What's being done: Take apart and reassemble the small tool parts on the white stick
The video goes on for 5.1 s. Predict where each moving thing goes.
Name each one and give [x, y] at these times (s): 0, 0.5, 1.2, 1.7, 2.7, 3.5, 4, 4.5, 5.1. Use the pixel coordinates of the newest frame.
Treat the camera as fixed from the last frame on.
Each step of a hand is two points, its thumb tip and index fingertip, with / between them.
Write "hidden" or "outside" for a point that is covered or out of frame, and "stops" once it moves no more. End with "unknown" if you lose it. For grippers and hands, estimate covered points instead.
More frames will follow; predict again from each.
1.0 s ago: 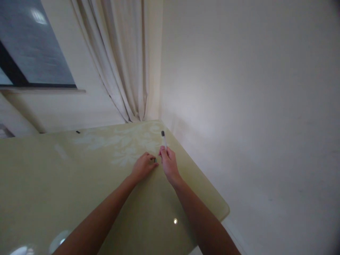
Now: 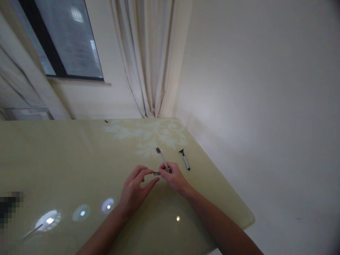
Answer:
white toothbrush with dark bristles: [166, 164] [162, 167] [161, 163] [160, 167] [161, 164] [161, 163] [160, 165] [158, 170] [158, 168]
razor cartridge with green strip: [156, 174] [158, 181] [147, 168] stops
left hand: [156, 179]/[154, 172] [159, 182]/[159, 171] [149, 172]/[148, 163] stops
right hand: [158, 171]/[161, 173] [154, 175]/[154, 178] [163, 164]/[162, 168] [162, 167]/[161, 172] [162, 165]/[163, 171] [162, 165]/[165, 171] [162, 166]/[166, 174] [161, 168]/[166, 176] [160, 168]/[167, 177]

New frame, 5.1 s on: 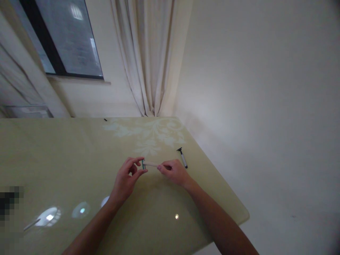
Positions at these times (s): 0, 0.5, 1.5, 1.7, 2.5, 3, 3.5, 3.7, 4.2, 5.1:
right hand: [158, 166]/[165, 175] [159, 164]/[159, 168] [159, 164]/[159, 166] [158, 165]/[158, 166] [157, 166]/[156, 167] [158, 164]/[158, 166] stops

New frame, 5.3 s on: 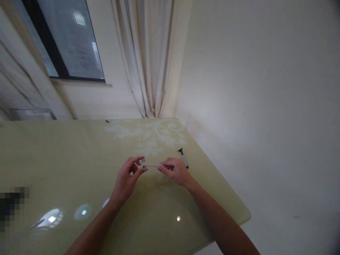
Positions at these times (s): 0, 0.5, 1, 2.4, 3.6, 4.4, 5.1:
white toothbrush with dark bristles: [157, 166] [155, 167] [157, 166] [158, 165] [191, 143] [192, 155] [192, 154]
razor cartridge with green strip: [143, 162] [143, 163] [143, 162] [144, 165] [149, 162] [170, 158] [173, 157]
left hand: [146, 166]/[144, 158] [146, 167]/[144, 158] [145, 166]/[143, 158] [147, 167]/[145, 158] [150, 162]/[146, 154] [169, 158]/[166, 153] [170, 157]/[165, 151]
right hand: [159, 166]/[159, 167] [159, 166]/[159, 167] [159, 166]/[159, 166] [160, 164]/[159, 165] [192, 145]/[186, 145] [193, 157]/[189, 158] [191, 155]/[190, 154]

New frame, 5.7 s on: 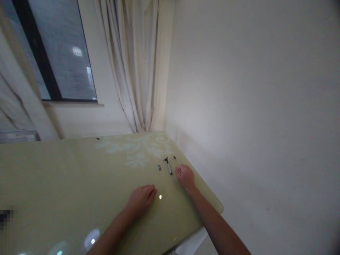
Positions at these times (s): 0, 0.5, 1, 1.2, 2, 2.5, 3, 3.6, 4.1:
razor cartridge with green strip: [159, 167] [159, 167] [159, 167] [159, 167] [159, 167] [159, 167] [160, 168] [106, 175] [106, 178]
left hand: [156, 190]/[153, 197] [163, 193]/[159, 200] [163, 191]/[160, 198] [162, 191]/[159, 199] [158, 191]/[155, 199] [161, 175]/[157, 165] [162, 172]/[160, 166] [108, 178]/[107, 174] [107, 180]/[107, 176]
right hand: [177, 167]/[179, 173] [178, 169]/[181, 175] [178, 169]/[182, 176] [177, 170]/[180, 176] [174, 170]/[177, 176] [173, 170]/[177, 175] [173, 171]/[176, 176] [174, 170]/[177, 172] [170, 166]/[173, 167]

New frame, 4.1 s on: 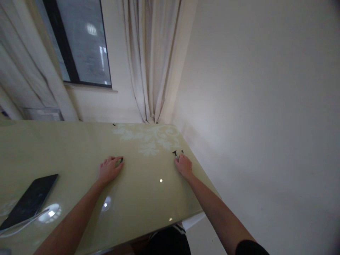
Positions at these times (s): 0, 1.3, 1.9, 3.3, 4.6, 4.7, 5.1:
white toothbrush with dark bristles: [184, 154] [184, 154] [184, 154] [142, 157] [142, 160] [142, 160] [140, 164]
silver and black razor handle: [176, 157] [140, 167] [133, 160] stops
dark razor cartridge: [174, 152] [130, 166] [131, 153] stops
left hand: [122, 162]/[122, 158] [130, 170]/[130, 165] [120, 166]/[119, 168] [133, 166]/[130, 170] stops
right hand: [176, 157]/[179, 159] [139, 172]/[138, 169] [131, 162]/[132, 161] [141, 161]/[143, 158] [141, 169]/[138, 166] [141, 170]/[138, 166] [138, 176]/[135, 172]

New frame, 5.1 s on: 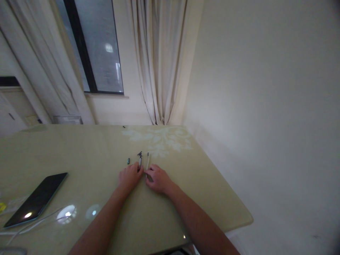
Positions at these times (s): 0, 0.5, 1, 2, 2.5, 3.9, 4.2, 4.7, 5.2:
white toothbrush with dark bristles: [147, 165] [149, 164] [153, 161] stops
razor cartridge with green strip: [129, 161] [129, 161] [129, 161] [129, 161] [129, 161] [129, 161] [131, 159] [134, 157] [155, 164]
silver and black razor handle: [140, 161] [140, 161] [143, 160] [157, 173] [156, 171] [185, 153] [174, 155] [166, 159] [164, 161]
dark razor cartridge: [139, 154] [139, 154] [144, 146] [149, 168] [148, 168] hidden hidden [181, 156] [181, 156]
left hand: [141, 168]/[138, 172] [142, 167]/[138, 172] [143, 166]/[141, 171] [151, 173]/[151, 163] [150, 173]/[150, 162] [177, 159]/[174, 159] [134, 161]/[132, 157] [137, 160]/[135, 156] [156, 167]/[154, 157]
right hand: [146, 180]/[143, 176] [148, 179]/[143, 173] [152, 161]/[149, 167] [153, 168]/[155, 180] [152, 167]/[157, 178] [187, 145]/[181, 154] [174, 147]/[169, 158] [160, 156]/[159, 163] [155, 164]/[155, 167]

